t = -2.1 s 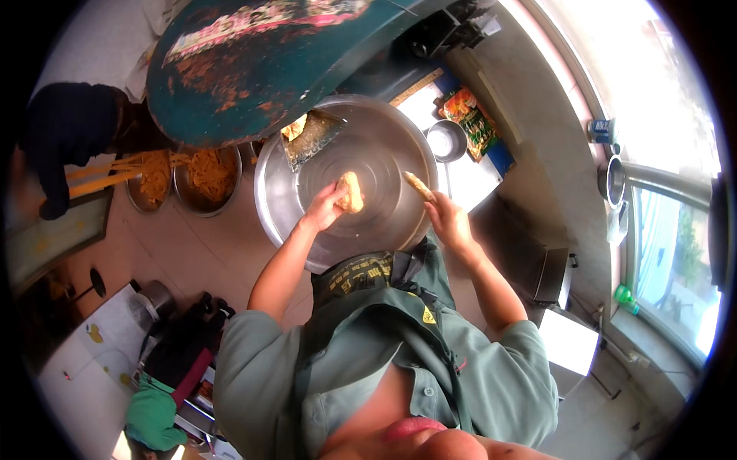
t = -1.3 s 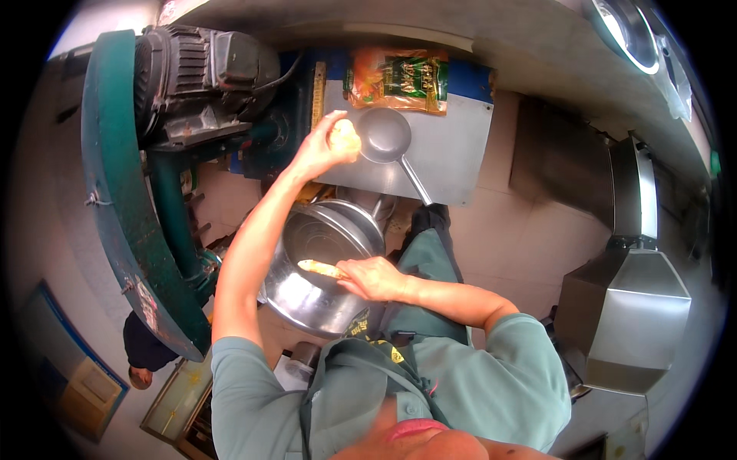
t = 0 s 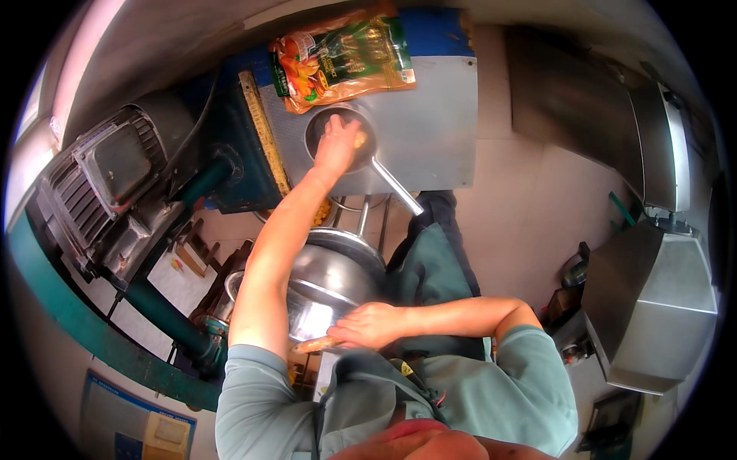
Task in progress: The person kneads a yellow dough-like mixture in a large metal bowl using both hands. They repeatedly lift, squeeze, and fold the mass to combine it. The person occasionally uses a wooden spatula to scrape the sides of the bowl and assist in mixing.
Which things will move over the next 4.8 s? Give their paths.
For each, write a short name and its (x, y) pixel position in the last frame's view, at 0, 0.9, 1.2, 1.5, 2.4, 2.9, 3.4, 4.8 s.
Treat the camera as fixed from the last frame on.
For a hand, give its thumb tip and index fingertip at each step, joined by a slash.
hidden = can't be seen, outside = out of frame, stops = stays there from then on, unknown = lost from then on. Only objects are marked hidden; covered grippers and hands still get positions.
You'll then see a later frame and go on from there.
yellow dough lump: (358, 138) (264, 333) (267, 325) (263, 330) (260, 340) stops
small wooden spatula: (318, 344) (304, 311) (244, 321) hidden hidden hidden hidden hidden
left hand: (347, 149)/(354, 126) (271, 332)/(257, 344) (280, 325)/(262, 333) (278, 330)/(264, 336) (257, 347)/(252, 333) (259, 345)/(252, 335) (252, 308)/(242, 306) (258, 336)/(248, 332)
right hand: (343, 345)/(334, 332) (323, 324)/(315, 310) (248, 324)/(239, 314) (248, 320)/(238, 314) (242, 326)/(234, 315) (242, 329)/(237, 327) (245, 340)/(233, 335) (237, 329)/(234, 325)

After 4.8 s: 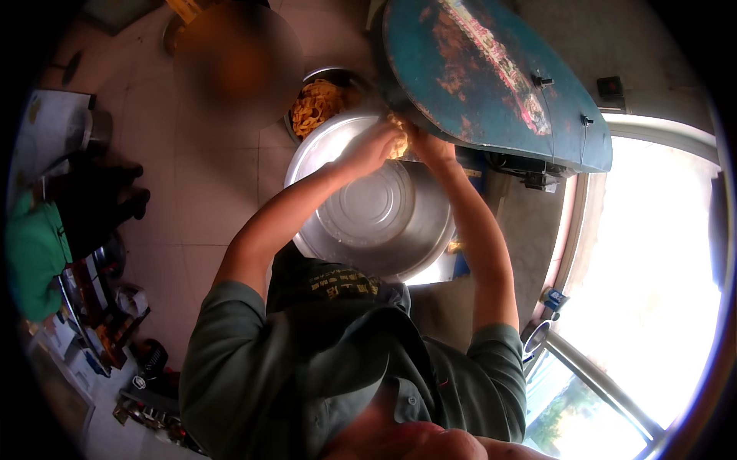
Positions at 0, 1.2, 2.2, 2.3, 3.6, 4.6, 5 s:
small wooden spatula: hidden (441, 212) (419, 198) (419, 165) hidden hidden hidden
left hand: (397, 144)/(402, 132) (395, 165)/(408, 131) (368, 129)/(368, 123) (375, 127)/(385, 121) (372, 158)/(380, 150) (370, 173)/(377, 167) (372, 169)/(379, 155)
right hand: (413, 123)/(409, 114) (442, 226)/(447, 224) (421, 211)/(427, 208) (422, 183)/(428, 182) (399, 123)/(396, 108) (405, 119)/(399, 108) (410, 128)/(416, 124)

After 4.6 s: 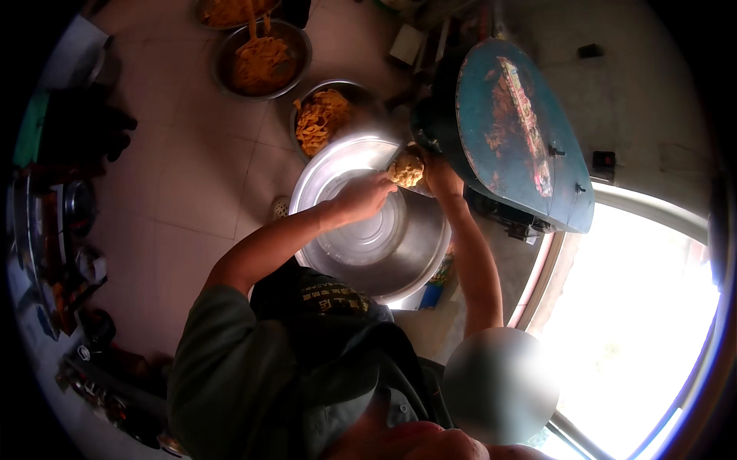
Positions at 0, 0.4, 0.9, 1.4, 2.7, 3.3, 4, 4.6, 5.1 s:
yellow dough lump: (405, 170) (409, 171) (417, 167) (417, 165) (417, 160) stops
left hand: (383, 197)/(391, 193) (386, 194)/(395, 183) (400, 188)/(407, 169) (401, 185)/(413, 164) (396, 183)/(408, 168) (404, 179)/(412, 163) (415, 179)/(422, 156) (403, 153)/(411, 142) (414, 147)/(414, 130)
right hand: (426, 156)/(422, 144) (433, 166)/(437, 164) (429, 174)/(436, 180) (427, 175)/(431, 175) (428, 158)/(434, 159) (430, 175)/(437, 178) (430, 171)/(434, 170) (428, 169)/(432, 173) (427, 177)/(433, 184)

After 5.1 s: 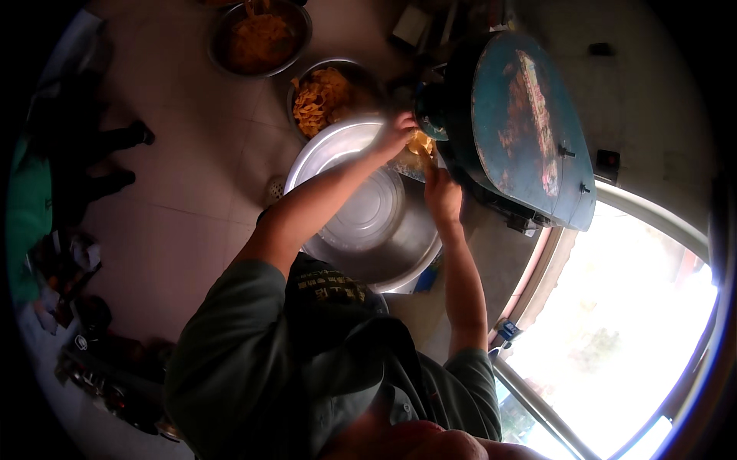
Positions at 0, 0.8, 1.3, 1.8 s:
yellow dough lump: (420, 144) (424, 159) (406, 127) (409, 131)
left hand: (416, 132)/(418, 113) (409, 154)/(425, 142) (412, 140)/(414, 133) (409, 133)/(412, 133)
right hand: (430, 163)/(435, 171) (426, 162)/(428, 163) (394, 186)/(395, 191) (403, 191)/(403, 195)

